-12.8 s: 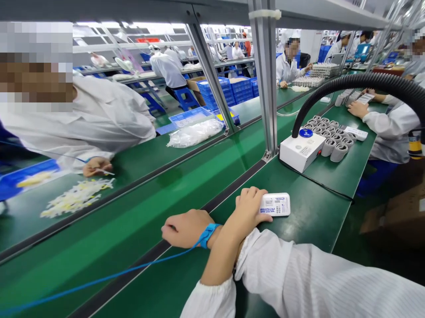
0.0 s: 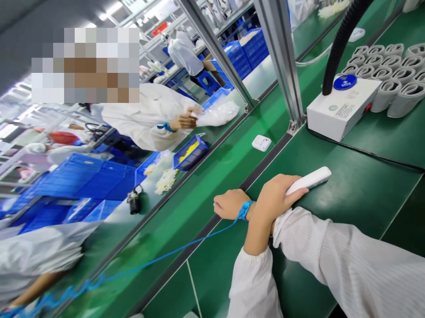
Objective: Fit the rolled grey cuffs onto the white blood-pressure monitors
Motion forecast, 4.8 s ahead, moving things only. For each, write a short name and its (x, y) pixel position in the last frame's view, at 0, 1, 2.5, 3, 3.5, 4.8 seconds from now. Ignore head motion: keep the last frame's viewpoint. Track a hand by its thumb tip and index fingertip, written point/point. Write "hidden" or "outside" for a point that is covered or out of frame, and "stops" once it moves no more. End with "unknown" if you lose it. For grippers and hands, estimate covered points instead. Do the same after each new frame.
white blood-pressure monitor: (262, 142) (236, 160) outside (156, 313) hidden (165, 305)
rolled grey cuff: hidden outside outside (177, 307) (173, 277) (225, 230)
left hand: (308, 189)/(306, 183) (312, 191)/(313, 179) (183, 252)/(197, 229) (184, 251)/(195, 229) (188, 242)/(203, 224) (189, 261)/(210, 222)
right hand: (211, 205)/(219, 207) (243, 166)/(241, 149) outside (188, 317)/outside outside/(125, 304) (221, 241)/(216, 227)

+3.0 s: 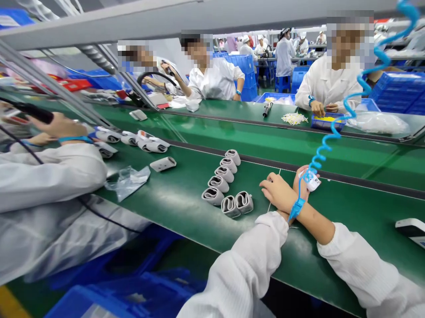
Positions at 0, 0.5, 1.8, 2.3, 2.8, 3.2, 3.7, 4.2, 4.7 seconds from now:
white blood-pressure monitor: (312, 180) hidden (325, 184) (326, 186) (326, 186) (325, 186) (327, 182) (323, 182) (331, 181)
rolled grey cuff: (278, 184) (298, 173) (334, 187) (332, 189) (329, 189) (329, 189) (335, 185) (329, 186) (331, 191)
left hand: (305, 168)/(308, 166) (311, 168)/(314, 168) (313, 177)/(321, 173) (314, 177)/(319, 174) (316, 181)/(317, 172) (318, 182)/(314, 170) (322, 182)/(323, 176) (326, 187)/(325, 179) (331, 191)/(331, 182)
right hand: (263, 193)/(258, 188) (296, 170)/(297, 160) (339, 191)/(328, 180) (333, 194)/(328, 180) (327, 194)/(325, 180) (325, 193)/(325, 180) (329, 194)/(330, 176) (328, 197)/(321, 183) (339, 180)/(328, 178)

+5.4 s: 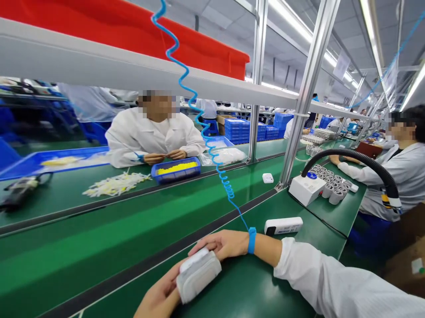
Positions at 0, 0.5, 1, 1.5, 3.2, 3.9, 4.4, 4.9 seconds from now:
white blood-pressure monitor: (194, 260) (192, 265) (136, 297) (63, 273) outside stops
rolled grey cuff: (200, 276) (200, 282) (149, 313) (76, 289) outside stops
white blood-pressure monitor: (268, 178) (268, 178) (268, 178) (268, 178) outside outside outside outside
left hand: (199, 273)/(201, 260) (204, 274)/(205, 257) (197, 269)/(201, 247) (141, 266)/(126, 256) (120, 273)/(140, 252) (152, 257)/(161, 249) (171, 253)/(172, 245) (169, 260)/(166, 253)
right hand: (205, 276)/(188, 258) (206, 268)/(193, 257) (199, 257)/(197, 244) (150, 232)/(157, 233) (159, 273)/(148, 253) unknown

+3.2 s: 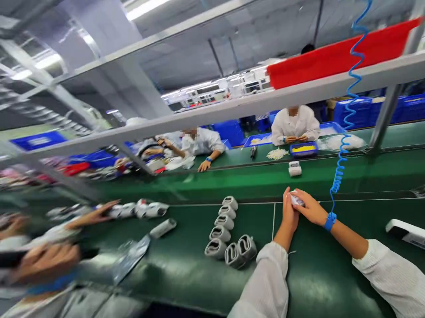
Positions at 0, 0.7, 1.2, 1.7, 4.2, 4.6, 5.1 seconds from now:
white blood-pressure monitor: (296, 200) (294, 203) (307, 207) (323, 214) (371, 185) (340, 188) (359, 186)
rolled grey cuff: (234, 255) (237, 247) (247, 230) (257, 231) (323, 193) (322, 194) (326, 198)
left hand: (287, 193)/(289, 189) (296, 194)/(297, 192) (305, 196)/(303, 193) (305, 199)/(302, 195) (316, 185)/(320, 181) (299, 188)/(297, 184) (303, 183)/(307, 186)
right hand: (296, 204)/(291, 191) (244, 249)/(234, 238) (257, 236)/(243, 221) (265, 230)/(252, 218) (321, 193)/(320, 186) (322, 189)/(317, 189) (326, 197)/(318, 193)

